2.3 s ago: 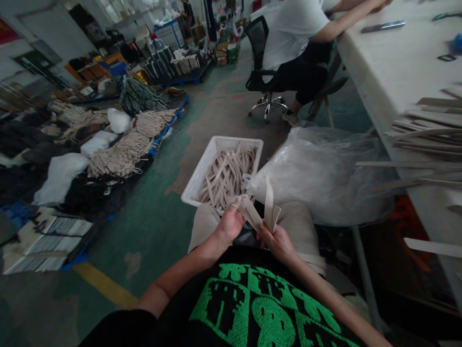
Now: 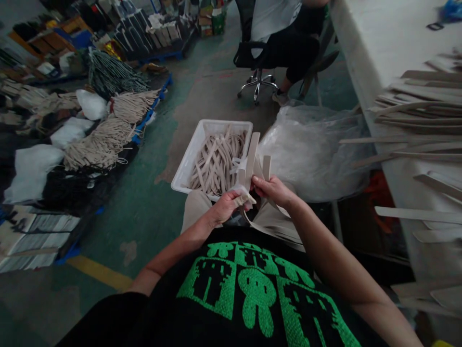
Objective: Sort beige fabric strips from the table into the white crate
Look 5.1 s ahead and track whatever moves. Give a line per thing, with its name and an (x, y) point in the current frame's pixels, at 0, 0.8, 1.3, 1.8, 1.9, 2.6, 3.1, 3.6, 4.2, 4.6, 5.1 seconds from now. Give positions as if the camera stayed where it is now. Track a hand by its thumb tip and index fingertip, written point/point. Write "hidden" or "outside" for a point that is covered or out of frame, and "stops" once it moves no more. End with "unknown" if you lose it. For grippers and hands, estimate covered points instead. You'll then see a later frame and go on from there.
bunch of beige fabric strips: (261, 172) (251, 197) (267, 193) (265, 195) (263, 193) (252, 190) (255, 184) (259, 188) (253, 183) (251, 189) (251, 189)
beige fabric strip: (247, 202) (241, 201) (253, 190) (245, 196) (245, 192) (239, 194) stops
left hand: (248, 196)/(252, 202) (234, 180)/(236, 183) (229, 179)/(229, 180) (226, 177)/(229, 182) (225, 178)/(229, 183) (235, 188)/(238, 192) (233, 183)/(238, 186) (227, 180)/(234, 183) (226, 179)/(234, 180) (228, 179)/(233, 181) (235, 183)/(238, 185)
right hand: (250, 177)/(251, 187) (245, 204)/(238, 221) (259, 191)/(255, 207) (247, 204)/(255, 218) (247, 201)/(255, 214) (239, 198)/(247, 209) (245, 195)/(251, 202) (245, 194)/(255, 204) (243, 192)/(252, 203) (242, 195)/(247, 203) (244, 195)/(250, 206)

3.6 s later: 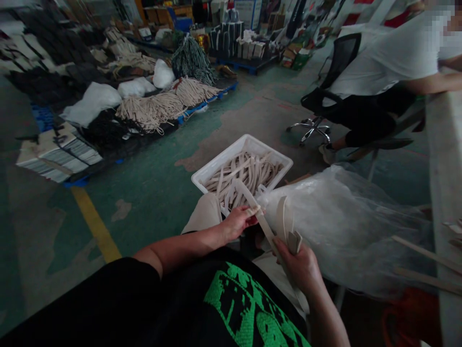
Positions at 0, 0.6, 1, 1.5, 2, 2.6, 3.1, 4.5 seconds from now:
bunch of beige fabric strips: (289, 236) (285, 228) (279, 231) (279, 232) (292, 234) (294, 248) (296, 254) (319, 237)
beige fabric strip: (266, 227) (266, 225) (264, 230) (265, 228) (267, 233) (276, 236) (271, 240) (271, 240)
left hand: (262, 212)/(263, 216) (263, 210)/(265, 213) (262, 210)/(262, 212) (268, 218)/(266, 220) (273, 224)/(271, 226) (270, 256)/(277, 251) (247, 272)/(250, 271) (291, 248)/(280, 245)
right hand: (273, 235)/(275, 249) (272, 231)/(272, 245) (268, 233)/(266, 242) (271, 234)/(269, 247) (280, 231)/(275, 239) (286, 220)/(284, 216) (305, 219)/(302, 220) (292, 230)/(292, 241)

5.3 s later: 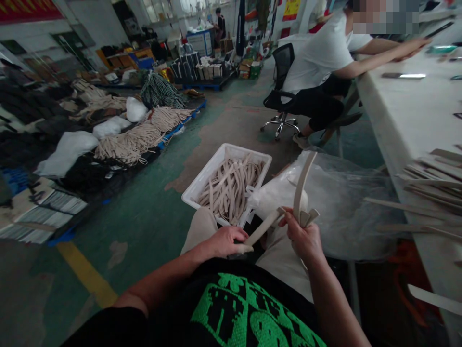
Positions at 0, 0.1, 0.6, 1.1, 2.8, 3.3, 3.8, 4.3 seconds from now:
bunch of beige fabric strips: (303, 214) (304, 218) (292, 236) (287, 236) (280, 239) (270, 250) (273, 233) (277, 239)
beige fabric strip: (266, 226) (262, 225) (237, 171) (232, 173) (239, 169) stops
left hand: (253, 249)/(249, 250) (246, 239)/(236, 243) (244, 140)/(240, 144) (235, 184)/(232, 188) (268, 238)/(271, 255) (272, 214)/(276, 214) (265, 205)/(273, 215) (247, 189)/(260, 193)
right hand: (284, 213)/(282, 217) (286, 216)/(283, 217) (283, 232)/(274, 232) (285, 231)/(269, 232) (274, 250)/(275, 271) (267, 275)/(262, 278) (263, 243)/(257, 251) (267, 248)/(256, 250)

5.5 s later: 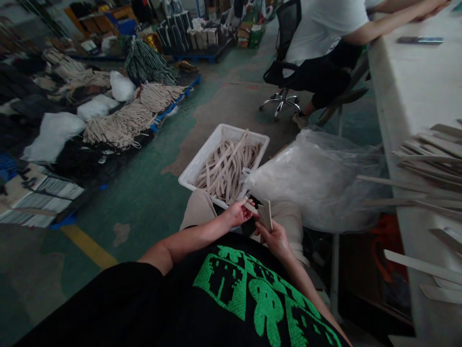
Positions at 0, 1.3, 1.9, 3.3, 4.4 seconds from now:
bunch of beige fabric strips: (266, 218) (294, 212) (295, 211) (267, 198) (266, 206)
beige fabric strip: (251, 209) hidden hidden (255, 196) (250, 208)
translucent white plastic sleeve: hidden (244, 201) (243, 194) (242, 224) (190, 195)
left hand: (246, 198)/(250, 201) (248, 202)/(249, 207) (246, 199)/(247, 201) (242, 218)/(245, 220) (208, 181)/(206, 188)
right hand: (256, 221)/(254, 215) (289, 205)/(286, 211) (290, 205)/(285, 209) (253, 200)/(246, 202) (248, 209)/(249, 221)

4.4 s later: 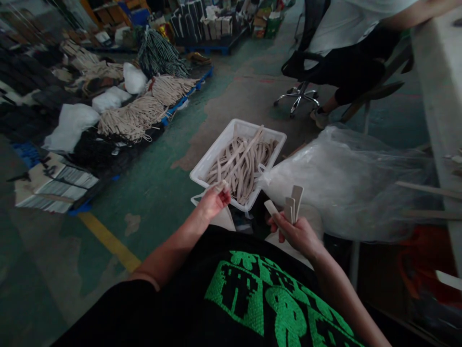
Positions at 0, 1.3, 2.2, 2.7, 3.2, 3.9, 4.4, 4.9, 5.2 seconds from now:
bunch of beige fabric strips: (292, 210) (264, 197) (273, 202) (268, 198) (269, 203) (273, 200) (295, 210) (299, 241) (316, 201)
beige fabric strip: (273, 211) (254, 199) (249, 199) (255, 199) (252, 200) (260, 203) (269, 204) (234, 207) (271, 218)
translucent white plastic sleeve: (207, 194) (237, 192) (222, 180) (242, 186) (234, 183) (251, 194) (262, 198) (232, 204) (271, 220)
left hand: (227, 180)/(223, 187) (251, 191)/(249, 194) (244, 186)/(242, 188) (251, 191)/(251, 193) (245, 188)/(244, 190) (265, 202)/(265, 206) (251, 189)/(264, 193) (213, 147)/(215, 147) (265, 205)/(270, 209)
right hand: (272, 213)/(269, 225) (255, 202)/(258, 216) (259, 206)/(264, 221) (259, 202)/(264, 218) (256, 207)/(260, 221) (264, 205)/(263, 213) (275, 211)/(271, 216) (282, 244)/(282, 254) (296, 208)/(287, 195)

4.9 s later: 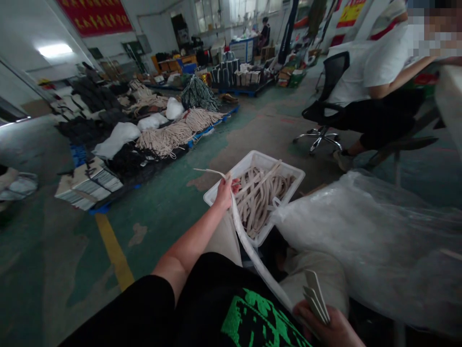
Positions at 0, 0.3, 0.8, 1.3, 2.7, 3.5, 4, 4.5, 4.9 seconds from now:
bunch of beige fabric strips: (316, 299) (337, 252) (361, 278) (348, 275) (399, 303) (336, 271) (337, 274) (322, 251) (315, 226)
beige fabric strip: (244, 239) (294, 265) (309, 261) (300, 262) (300, 254) (265, 198) (276, 185) (276, 185) hidden
translucent white plastic sleeve: (243, 236) (284, 264) (291, 260) (286, 262) (282, 251) (259, 201) hidden hidden hidden
translucent white plastic sleeve: hidden hidden hidden hidden hidden hidden (259, 234) (271, 236) (281, 234)
left hand: (232, 176)/(234, 176) (278, 245)/(283, 250) (276, 257)/(282, 258) (285, 280)/(291, 253) (262, 233)/(259, 233) (260, 206)/(257, 208) (256, 237)/(257, 237) (269, 234)/(266, 237) (280, 254)/(277, 252)
right hand: (295, 298)/(295, 312) (313, 256)/(303, 238) (327, 275)/(306, 263) (307, 270)/(303, 267) (349, 286)/(342, 277) (322, 263)/(319, 262) (327, 264)/(322, 263) (304, 246)/(295, 253) (291, 221)/(293, 228)

